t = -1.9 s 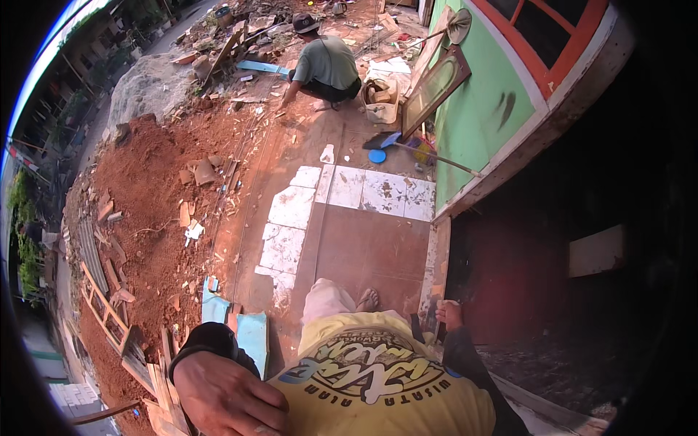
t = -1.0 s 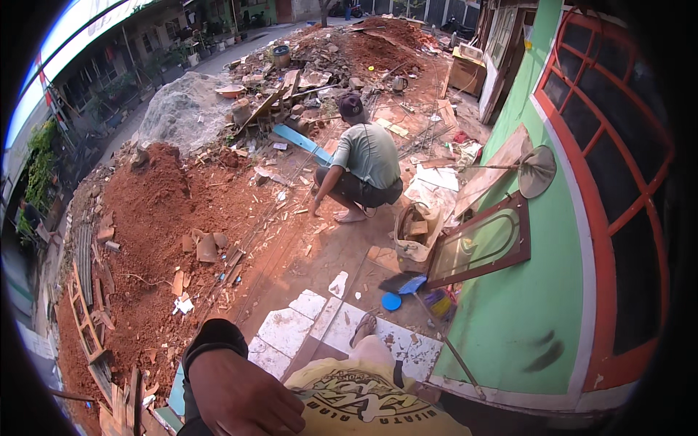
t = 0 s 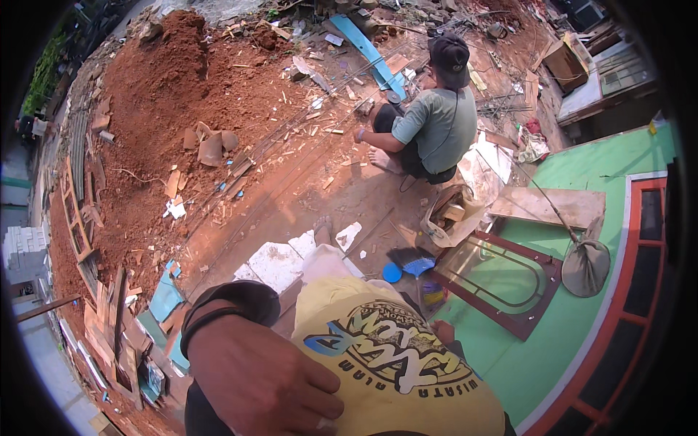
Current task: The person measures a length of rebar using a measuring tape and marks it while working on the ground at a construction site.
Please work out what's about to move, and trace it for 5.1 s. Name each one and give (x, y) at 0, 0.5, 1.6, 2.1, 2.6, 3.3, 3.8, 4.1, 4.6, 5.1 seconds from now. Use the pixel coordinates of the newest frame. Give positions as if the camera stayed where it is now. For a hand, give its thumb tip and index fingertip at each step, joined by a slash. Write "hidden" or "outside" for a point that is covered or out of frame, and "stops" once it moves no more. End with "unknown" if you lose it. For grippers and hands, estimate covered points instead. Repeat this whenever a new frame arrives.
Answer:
left hand: (272, 435)/(264, 413) (239, 253)/(246, 238) (576, 292)/(569, 282) (621, 193)/(610, 195) (589, 153)/(584, 158) (609, 96)/(606, 102) (618, 88)/(613, 99) (590, 63)/(589, 67) (568, 19)/(568, 21) outside
right hand: (440, 317)/(437, 317) (446, 287)/(443, 287) (436, 327)/(432, 326) (469, 315)/(467, 315) (512, 259)/(509, 258) (533, 211)/(532, 212) (543, 173)/(543, 173) (543, 143)/(540, 144) (542, 100)/(539, 100) (538, 78)/(536, 79)

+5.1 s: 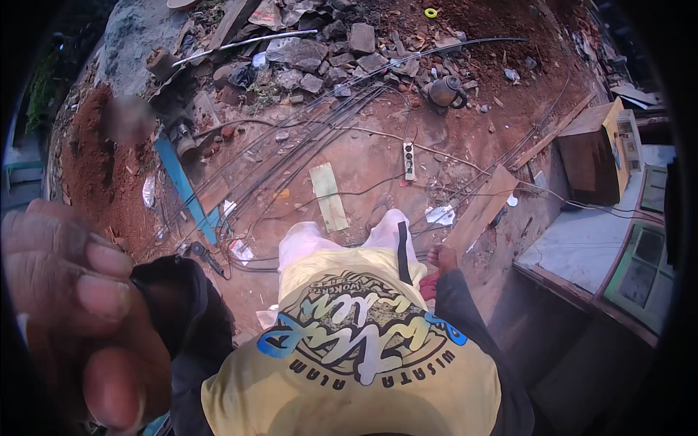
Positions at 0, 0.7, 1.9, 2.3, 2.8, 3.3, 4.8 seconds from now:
short steel rebar rod: hidden hidden (298, 171) (311, 163) (313, 167) (329, 163) (314, 165)
left hand: (127, 300)/(42, 251) (299, 271)/(288, 262) (300, 198)/(298, 199) (301, 198)/(299, 199) (299, 203)/(297, 205) (294, 212)/(292, 212) (307, 190)/(305, 189)
right hand: (436, 245)/(433, 243) (428, 163)/(428, 166) (292, 129)/(286, 125) (331, 143)/(331, 138) (330, 156)/(330, 153) (333, 160)/(335, 157) (334, 148)/(336, 145)

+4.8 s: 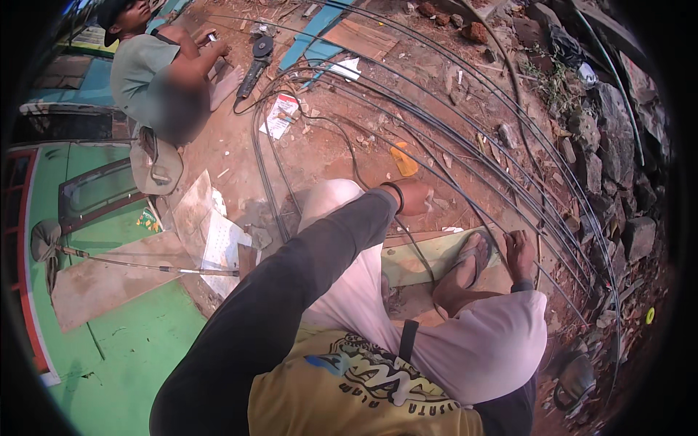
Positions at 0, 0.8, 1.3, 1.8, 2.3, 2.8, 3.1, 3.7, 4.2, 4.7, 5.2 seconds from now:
short steel rebar rod: (471, 205) (445, 156) (472, 154) (341, 159) (362, 147) (356, 137) (334, 144) (288, 131) (279, 136) (307, 154) (294, 197)
left hand: (429, 211)/(427, 202) outside (228, 417)/(260, 399) (232, 191)/(215, 176) (289, 216)/(280, 213) (306, 186)/(299, 185) (310, 174)/(304, 170) (277, 137)/(278, 135) (224, 185)/(226, 180) (232, 196)/(244, 186) (248, 218)/(258, 215)
right hand: (507, 235)/(512, 237) (498, 219)/(505, 225) (511, 176)/(519, 186) (484, 141)/(506, 130) (455, 100)/(454, 74) (477, 123)/(479, 98) (390, 58)/(393, 35) (301, 135)/(288, 121) (295, 125)/(299, 121) (283, 87)/(290, 85) (220, 62)/(235, 64)

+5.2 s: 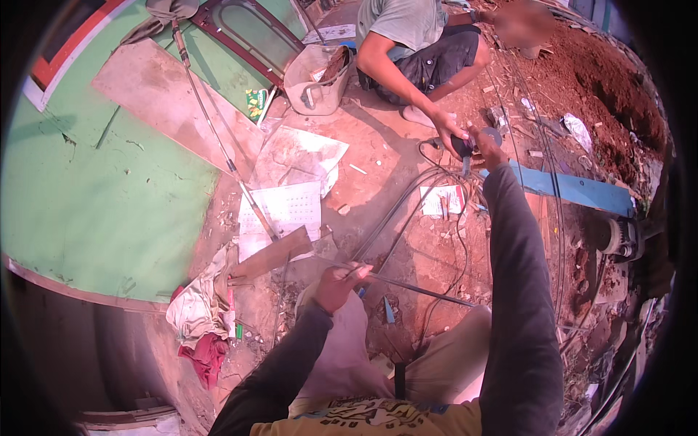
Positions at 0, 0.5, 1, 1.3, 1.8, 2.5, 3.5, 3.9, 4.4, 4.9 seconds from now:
short steel rebar rod: (398, 283) (392, 287) (429, 261) (428, 269) (444, 296) (430, 274) (435, 279) (464, 282) (468, 277) (477, 275)
black and pink tape measure: (464, 144) (467, 152) (442, 242) (411, 276) (405, 274) (487, 326) (467, 332) (523, 324) (529, 321) (539, 312)
left hand: (365, 271)/(372, 275) (364, 277)/(369, 276) (407, 234)/(409, 215) (416, 240)/(412, 216) (407, 258)/(412, 235) (390, 223)/(396, 226) (369, 225)/(396, 213) (359, 218)/(380, 210) (355, 205)/(371, 201) (356, 208)/(370, 201)
right hand: (470, 125)/(470, 133) (469, 134)/(466, 141) (489, 196)/(475, 197) (464, 246)/(462, 231) (412, 273)/(419, 247) (501, 331)/(502, 296) (498, 326)/(489, 301) (515, 325)/(515, 302) (514, 321)/(519, 305) (528, 309)/(532, 296)

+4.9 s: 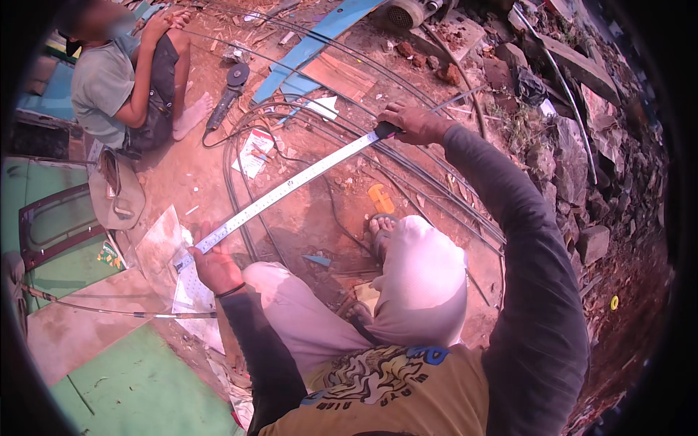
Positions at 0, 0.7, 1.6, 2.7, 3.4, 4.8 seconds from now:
short steel rebar rod: (322, 168) (346, 159) (343, 146) (342, 146) (333, 149) (333, 149)
black and pink tape measure: (387, 129) (438, 107) (434, 101) (429, 107) stops
left hand: (188, 249)/(198, 229) (194, 253)/(204, 233) (194, 229)/(202, 216) (200, 216)/(211, 205) stops
right hand: (395, 133)/(383, 123) (441, 111)/(438, 104) (437, 107)/(428, 98) (424, 119)/(428, 103) (421, 119)/(427, 103) (418, 119)/(427, 104)

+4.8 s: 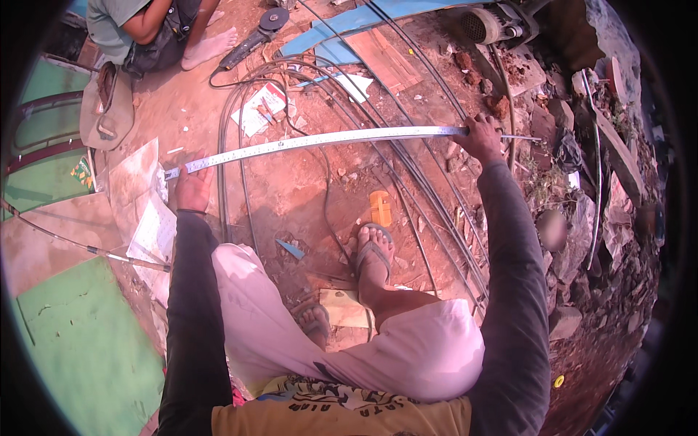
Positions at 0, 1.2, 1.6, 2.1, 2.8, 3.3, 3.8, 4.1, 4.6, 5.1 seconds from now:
short steel rebar rod: (351, 136) (353, 136) (353, 136) (370, 136) (374, 134) (361, 131) (351, 135) (325, 147) (334, 151) (283, 166)
black and pink tape measure: (470, 131) (464, 130) (463, 130) (468, 134) (472, 135) (480, 186) (454, 241) (444, 238) (454, 294) hidden
left hand: (181, 164)/(196, 153) (193, 165)/(207, 159) (196, 162)/(208, 158) (193, 159)/(206, 156) (194, 156)/(207, 150) (169, 160)/(183, 154) (174, 161)/(192, 152) (178, 195)/(190, 181) (180, 201)/(191, 191) (157, 213)/(176, 192)
right hand: (453, 139)/(467, 127) (450, 136)/(463, 124) (452, 136)/(465, 126) (453, 138)/(466, 125) (465, 141)/(469, 129) (477, 189)/(483, 179) (440, 245)/(450, 240) (431, 243)/(441, 235) (445, 292)/(452, 291) (446, 229)/(447, 222)

